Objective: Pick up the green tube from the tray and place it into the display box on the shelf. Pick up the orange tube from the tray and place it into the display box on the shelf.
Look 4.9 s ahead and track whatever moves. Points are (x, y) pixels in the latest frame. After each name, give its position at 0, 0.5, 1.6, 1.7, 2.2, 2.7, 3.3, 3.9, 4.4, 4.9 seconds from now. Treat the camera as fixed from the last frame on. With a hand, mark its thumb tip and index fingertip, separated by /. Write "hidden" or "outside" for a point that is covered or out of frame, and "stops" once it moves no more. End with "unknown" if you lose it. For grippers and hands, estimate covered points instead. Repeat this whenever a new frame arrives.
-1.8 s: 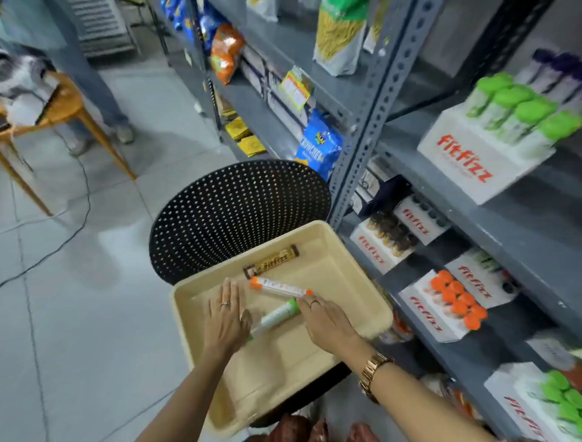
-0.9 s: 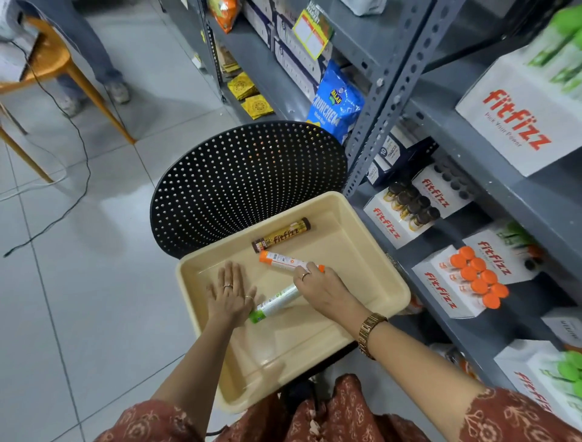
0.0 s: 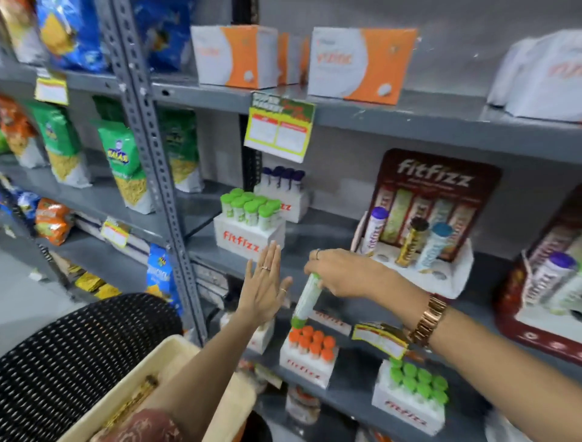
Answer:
green-capped tube: (306, 301) (394, 270) (397, 238) (394, 236) (389, 238) stops
orange-capped tube: (132, 434) (132, 434) (132, 434) (132, 434) (132, 434) (132, 434) (132, 434) (132, 434) (130, 435) (182, 355)
left hand: (291, 271)/(276, 250) (349, 284)/(335, 259) (352, 293)/(337, 269) (352, 294)/(337, 269) (352, 293)/(339, 269) (320, 295)/(304, 272) (167, 409)/(154, 392) outside outside (156, 401)/(129, 377)
right hand: (320, 277)/(310, 271) (398, 247)/(389, 249) (398, 227)/(406, 207) (395, 224)/(403, 204) (393, 230)/(398, 215) (360, 225)/(365, 213) (222, 333)/(221, 331) (166, 426)/(168, 411) (166, 420)/(170, 411) (213, 327)/(209, 327)

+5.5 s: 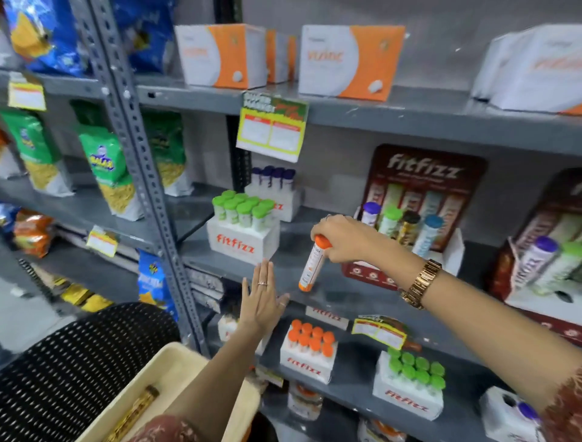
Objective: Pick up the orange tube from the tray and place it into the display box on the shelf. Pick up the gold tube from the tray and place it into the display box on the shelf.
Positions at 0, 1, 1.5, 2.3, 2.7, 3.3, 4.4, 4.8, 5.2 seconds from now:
orange-capped tube: (314, 263) (415, 239) (442, 242) (446, 243) stops
gold tube: (132, 416) (132, 416) (132, 416) (132, 416) (132, 416) (132, 416) (132, 416) (132, 416) (146, 429)
left hand: (290, 292)/(271, 264) (350, 286)/(337, 267) (350, 287)/(337, 267) (351, 288)/(336, 267) (351, 287)/(336, 267) (337, 287)/(322, 268) outside outside outside
right hand: (333, 247)/(320, 242) (416, 231)/(416, 221) (429, 214)/(439, 211) (447, 216)/(455, 211) (441, 226)/(452, 213) (419, 218)/(438, 205) (173, 375)/(169, 373) (146, 406)/(130, 401) (167, 399)/(158, 397)

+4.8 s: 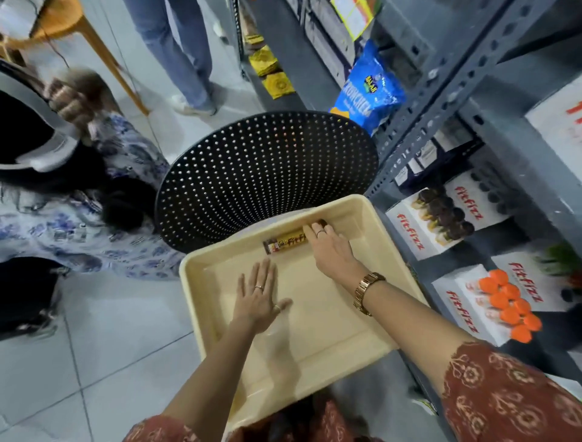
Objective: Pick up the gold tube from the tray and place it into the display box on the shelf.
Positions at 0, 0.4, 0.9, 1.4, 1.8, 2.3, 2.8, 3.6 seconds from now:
gold tube: (294, 238) (308, 252) (368, 228) outside outside hidden hidden hidden
left hand: (292, 297)/(271, 261) (292, 296)/(272, 261) (313, 276)/(302, 242) (497, 273)/(518, 234) outside outside outside outside
right hand: (323, 242)/(310, 224) (340, 248)/(331, 238) (407, 255)/(407, 233) outside outside unknown

